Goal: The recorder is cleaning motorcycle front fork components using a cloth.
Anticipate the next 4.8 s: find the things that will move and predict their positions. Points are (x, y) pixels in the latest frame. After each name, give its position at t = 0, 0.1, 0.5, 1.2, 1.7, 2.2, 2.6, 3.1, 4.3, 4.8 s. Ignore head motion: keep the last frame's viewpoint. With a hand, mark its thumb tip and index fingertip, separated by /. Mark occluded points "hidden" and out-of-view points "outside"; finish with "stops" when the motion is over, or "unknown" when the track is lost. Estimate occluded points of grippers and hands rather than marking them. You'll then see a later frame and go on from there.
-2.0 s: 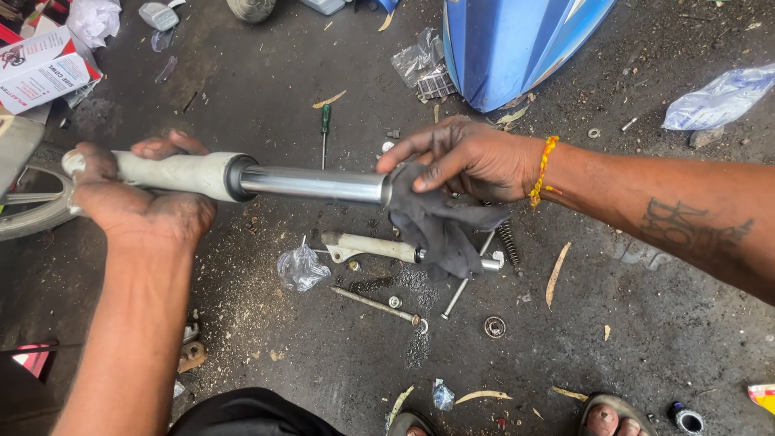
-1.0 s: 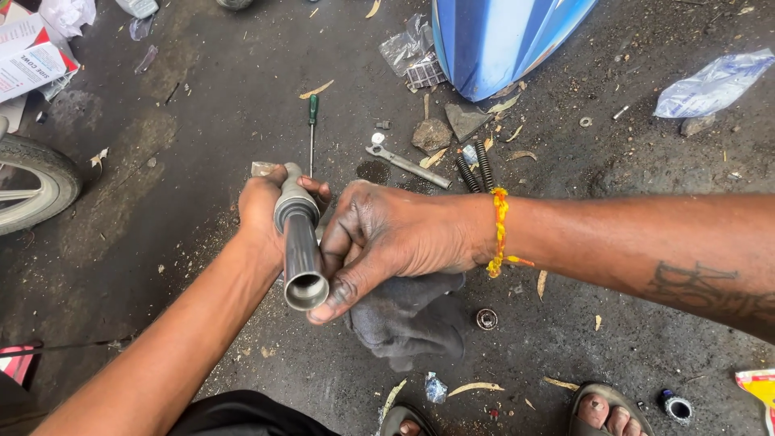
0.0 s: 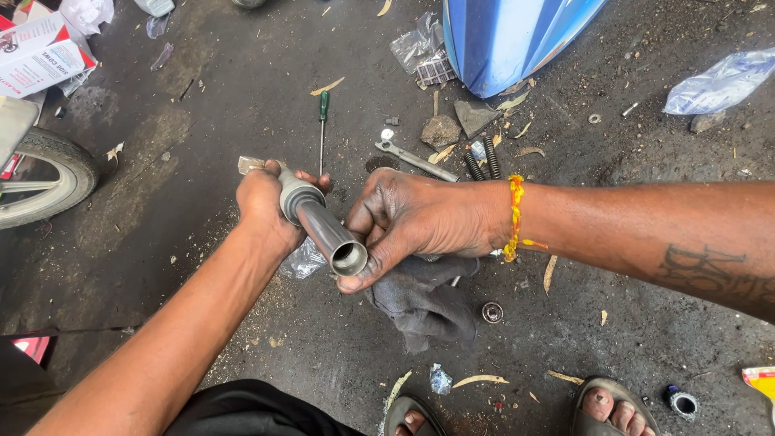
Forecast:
fork leg with pale body and chrome tube: (302, 205) (301, 204) (299, 200) (296, 201) (294, 202) (297, 202) (297, 204) (298, 205) (313, 226) (318, 207)
dark grey cloth: (424, 300) (425, 301) (418, 299) (419, 299) (420, 297) (419, 297) (419, 298) (422, 297) (430, 273) (442, 308)
left hand: (272, 171)/(285, 171) (270, 168)/(287, 171) (270, 170)/(291, 175) (267, 168)/(286, 174) (265, 170)/(279, 173) (266, 171)/(287, 179) (266, 171)/(284, 176) (267, 172)/(287, 178) (281, 160)/(275, 169) (273, 144)/(279, 158)
right hand: (356, 291)/(359, 288) (352, 291)/(359, 289) (346, 280)/(341, 279) (346, 282)/(348, 281) (343, 284)/(353, 282) (340, 283)/(346, 282) (346, 283)/(359, 280) (341, 284)/(351, 282) (356, 230)/(376, 252) (381, 292)/(405, 285)

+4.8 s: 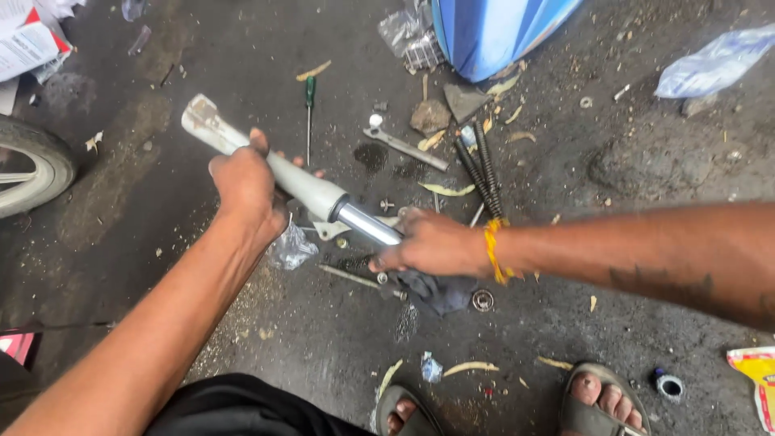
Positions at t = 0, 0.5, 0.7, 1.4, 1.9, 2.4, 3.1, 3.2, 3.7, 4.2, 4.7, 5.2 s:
fork leg with pale body and chrome tube: (309, 191) (250, 179) (260, 187) (270, 196) (304, 198) (291, 211) (296, 214) (306, 214) (389, 225) (493, 202) (497, 191) (497, 191)
dark grey cloth: (436, 291) (430, 309) (457, 266) (449, 219) (409, 256) (374, 308) (434, 302) (435, 301) (491, 346) (564, 291) (581, 253) (534, 266)
left hand: (260, 126)/(266, 141) (195, 116)/(189, 124) (184, 126)/(189, 134) (207, 130)/(216, 139) (241, 127)/(251, 135) (210, 110)/(222, 129) (228, 129)/(222, 145) (245, 129)/(233, 146) (345, 189)/(326, 188) (311, 177)/(308, 192) (302, 173)/(300, 186) (300, 179)/(297, 189)
right hand: (375, 275)/(399, 268) (423, 307)/(446, 299) (438, 230)/(430, 233) (440, 181)/(432, 182) (381, 237)/(375, 238) (347, 270)/(357, 293) (424, 323)/(420, 318) (424, 325)/(424, 319) (465, 321)/(466, 317) (570, 245)/(593, 232) (507, 244)/(541, 234) (462, 254)/(471, 245)

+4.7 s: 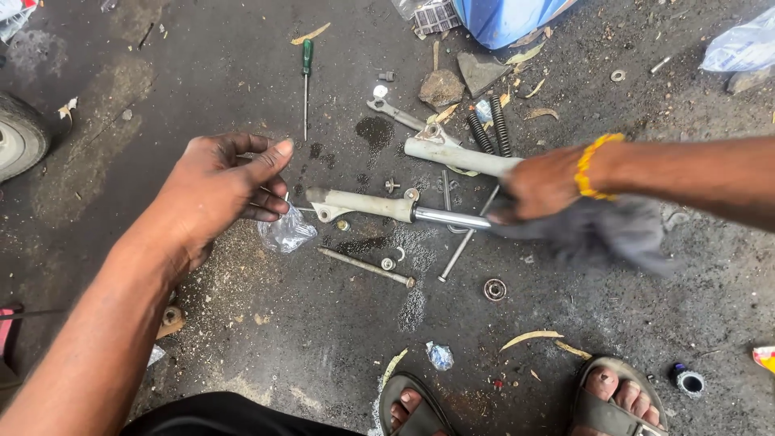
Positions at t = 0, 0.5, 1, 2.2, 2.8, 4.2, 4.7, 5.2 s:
fork leg with pale body and chrome tube: (403, 211) (392, 209) (384, 223) (386, 224) (375, 222) (383, 225) (380, 232) (386, 252)
dark grey cloth: (593, 233) (540, 245) (477, 269) (412, 225) (428, 230) (421, 216) (379, 213) (381, 240)
left hand: (286, 148)/(285, 163) (285, 155)/(282, 165) (323, 254)/(313, 167) (371, 246)/(366, 226) (358, 244)/(362, 220) (362, 241)/(365, 215) (372, 256)/(355, 238) (370, 281)/(365, 259)
right hand: (513, 223)/(549, 211) (463, 233)/(472, 222) (463, 265)/(476, 253) (412, 217)/(401, 224) (402, 229)/(392, 209) (391, 192)/(388, 185) (396, 213)/(372, 201) (399, 239)/(368, 242)

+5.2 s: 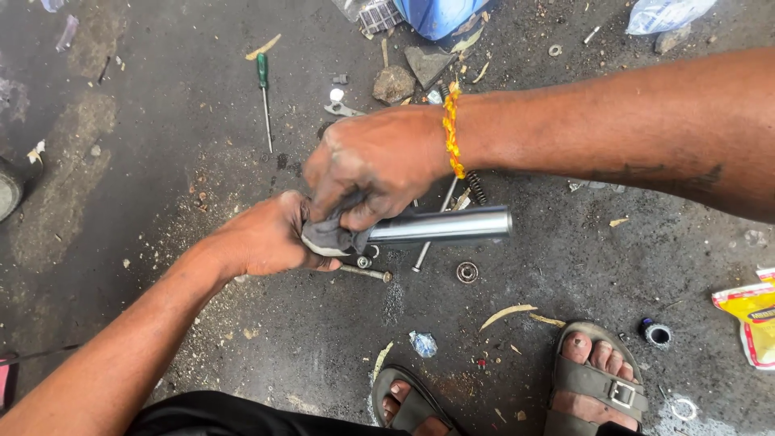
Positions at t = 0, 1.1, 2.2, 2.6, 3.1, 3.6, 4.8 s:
fork leg with pale body and chrome tube: (325, 240) (313, 198) (303, 212) (303, 207) (298, 200) (308, 214) (307, 216)
dark grey cloth: (333, 230) (429, 221) (317, 168) (343, 170) (376, 167) (334, 177) (349, 185)
left hand: (338, 273)/(332, 252) (336, 234)/(340, 202) (330, 231)/(314, 218) (319, 220)/(310, 208) (313, 216)/(323, 199) (311, 225)/(324, 204) (319, 220)/(326, 196)
right hand: (351, 227)/(321, 233) (384, 191)/(378, 188) (321, 189)/(303, 170) (326, 187)/(336, 174) (377, 197)/(377, 188) (330, 197)/(317, 186) (348, 195)/(333, 185)

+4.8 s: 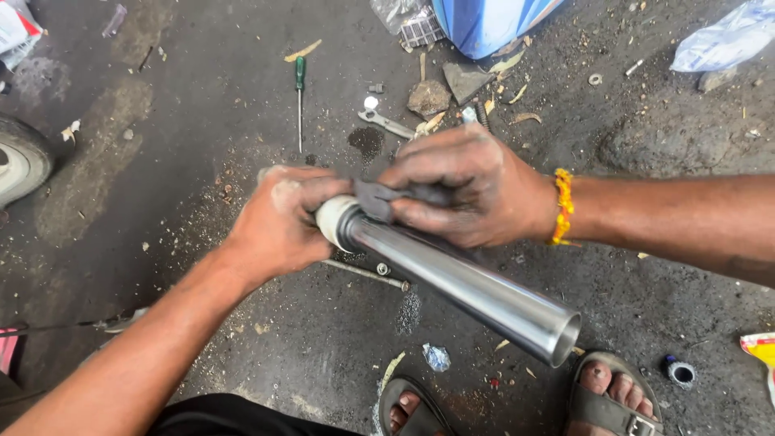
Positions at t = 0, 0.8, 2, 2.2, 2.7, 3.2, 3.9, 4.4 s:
fork leg with pale body and chrome tube: (341, 223) (351, 183) (341, 190) (350, 168) (375, 144) (367, 150) (301, 170) (323, 188)
dark grey cloth: (394, 197) (393, 249) (366, 166) (373, 178) (369, 167) (343, 157) (403, 186) (400, 162)
left hand: (353, 228)/(363, 205) (361, 208)/(359, 184) (355, 210)/(335, 200) (342, 209)/(349, 180) (340, 207)/(343, 169) (350, 201)/(338, 198) (355, 202)/(349, 186) (371, 216)/(365, 195)
right hand: (391, 208)/(378, 196) (418, 256)/(405, 242) (374, 189)/(378, 144) (388, 217)/(382, 176) (381, 228)/(374, 173) (374, 220)/(362, 163) (442, 212)/(417, 179) (386, 123)/(386, 88)

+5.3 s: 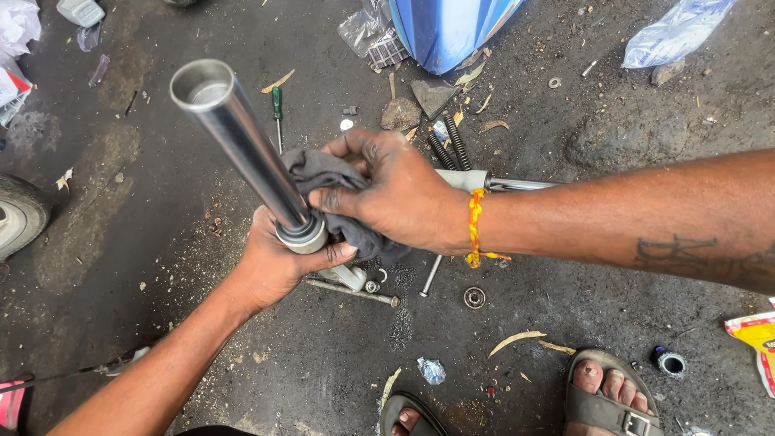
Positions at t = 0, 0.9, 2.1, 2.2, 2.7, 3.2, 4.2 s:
fork leg with pale body and chrome tube: (302, 233) (314, 236) (316, 221) (311, 218) (296, 207) (296, 206) (210, 200)
dark grey cloth: (341, 200) (370, 221) (371, 231) (369, 226) (365, 225) (393, 194) (462, 283)
left hand: (351, 252)/(343, 217) (357, 259)/(350, 236) (353, 255)/(343, 241) (352, 249)/(343, 234) (342, 241)/(337, 224) (324, 217)/(331, 234) (194, 162)/(236, 214)
right hand: (309, 207)/(312, 169) (335, 215)/(330, 187) (337, 186)/(342, 191) (337, 184)/(341, 187) (329, 192)/(336, 192) (363, 139)/(359, 170) (408, 303)/(431, 302)

